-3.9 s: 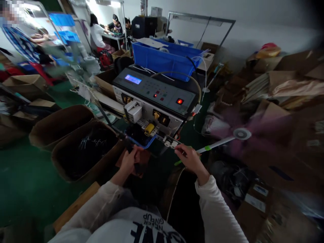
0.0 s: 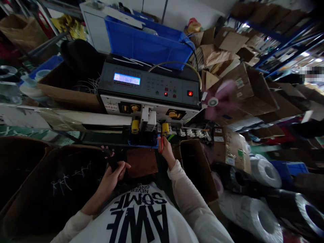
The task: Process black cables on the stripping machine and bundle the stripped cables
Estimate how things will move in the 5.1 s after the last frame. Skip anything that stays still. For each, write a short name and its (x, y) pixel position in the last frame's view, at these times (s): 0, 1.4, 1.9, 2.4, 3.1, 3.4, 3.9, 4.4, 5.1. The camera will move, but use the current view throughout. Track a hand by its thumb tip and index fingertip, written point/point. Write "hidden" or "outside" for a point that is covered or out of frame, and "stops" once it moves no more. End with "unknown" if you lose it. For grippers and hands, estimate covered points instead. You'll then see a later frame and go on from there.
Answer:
bundle of stripped black cables: (113, 163) (122, 159) (139, 164) (149, 158) (143, 141) (143, 140) (142, 138) stops
long black feed cable: hidden hidden hidden (183, 127) (181, 131) (176, 130) stops
left hand: (124, 162)/(128, 167) (134, 158)/(135, 162) (150, 162)/(147, 169) (159, 159)/(157, 165) (156, 155)/(157, 144) (159, 151)/(161, 137) (156, 147)/(162, 134) (157, 146)/(162, 134) (158, 145)/(161, 134)

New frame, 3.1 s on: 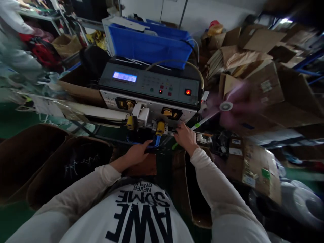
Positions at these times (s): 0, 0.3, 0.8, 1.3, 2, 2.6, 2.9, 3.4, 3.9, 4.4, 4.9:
bundle of stripped black cables: (135, 137) (134, 136) (135, 134) (136, 134) (136, 133) (136, 133) (136, 132) (136, 132) (134, 130) (135, 125) (133, 123)
long black feed cable: (176, 131) (171, 130) (170, 130) (171, 130) (171, 130) (169, 129) (172, 129) (170, 130) (172, 129) (168, 130) (167, 131)
left hand: (145, 153)/(149, 142) (149, 150)/(153, 135) (147, 145)/(156, 132) (149, 144)/(155, 132) (150, 144)/(155, 132) (149, 143)/(156, 132) (150, 143)/(155, 132) (150, 144)/(155, 133) (142, 146)/(149, 129) (140, 142)/(142, 128) (139, 141)/(141, 126)
right hand: (175, 133)/(175, 131) (173, 132)/(172, 132) (170, 132)/(170, 132) (173, 132)/(173, 132) (173, 132)/(172, 132) (169, 131)/(167, 131) (173, 132)/(172, 131) (172, 132)/(170, 131) (172, 132)/(171, 132) (170, 131)/(170, 130) (169, 129)/(169, 128)

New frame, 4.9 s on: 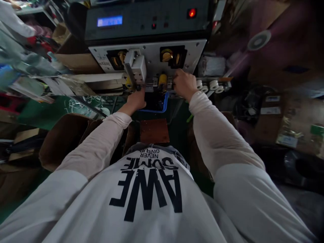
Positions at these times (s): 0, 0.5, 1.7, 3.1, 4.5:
bundle of stripped black cables: (134, 82) (136, 95) (88, 97) (72, 99) (121, 108)
long black feed cable: (173, 84) (191, 83) hidden hidden hidden
left hand: (144, 102)/(143, 86) (143, 101)/(144, 98) (93, 97)/(99, 103) (80, 99)/(89, 101) (126, 112)/(135, 115)
right hand: (174, 82)/(176, 82) (165, 58)/(164, 70) (132, 36)/(129, 27) (101, 108)/(102, 112) (123, 93)/(120, 79)

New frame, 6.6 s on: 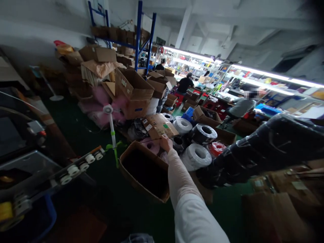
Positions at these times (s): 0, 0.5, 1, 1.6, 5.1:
long black feed cable: (161, 138) (157, 143) (166, 138) (179, 134) hidden
right hand: (161, 140)/(160, 139) (157, 145)/(156, 145) (170, 139)/(170, 138) (184, 134)/(183, 131) unknown

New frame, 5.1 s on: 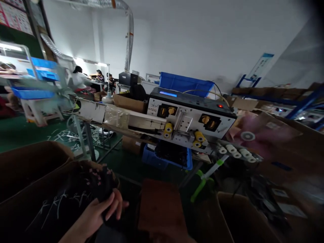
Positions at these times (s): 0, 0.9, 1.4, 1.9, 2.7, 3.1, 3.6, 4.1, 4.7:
bundle of stripped black cables: (104, 192) (111, 204) (112, 207) (123, 191) (145, 202) (146, 200) (145, 201) (126, 205) (119, 204)
small bunch of cut black cables: (144, 130) (144, 130) (145, 131) (147, 206) (155, 193) (154, 192) hidden hidden hidden
left hand: (116, 191)/(120, 201) (120, 213)/(125, 222) (122, 211)/(126, 221) (131, 189)/(136, 193) (150, 201)/(161, 205) (150, 204)/(161, 208) (152, 218)/(158, 221) (134, 217)/(140, 221) (127, 217)/(135, 220)

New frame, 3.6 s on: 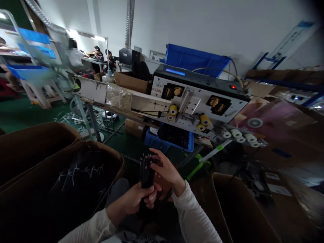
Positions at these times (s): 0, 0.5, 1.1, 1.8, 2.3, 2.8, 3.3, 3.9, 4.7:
bundle of stripped black cables: (147, 175) (131, 177) (125, 177) (124, 177) (120, 166) (137, 170) (141, 172) (142, 162) (118, 133)
small bunch of cut black cables: (148, 113) (148, 113) (147, 114) (150, 113) (149, 148) (147, 168) hidden hidden hidden
left hand: (154, 188)/(159, 191) (138, 187)/(143, 190) (131, 187)/(139, 189) (130, 186)/(138, 189) (129, 170)/(136, 171) (146, 173)/(151, 175) (147, 177)/(155, 179) (149, 168)/(154, 169) unknown
right hand: (150, 164)/(150, 149) (156, 124)/(157, 121) (158, 115)/(158, 117) (160, 113)/(158, 111) (147, 148)/(143, 148) (147, 158)/(144, 158) (149, 160)/(149, 145) (161, 153)/(156, 144) (151, 183)/(151, 179)

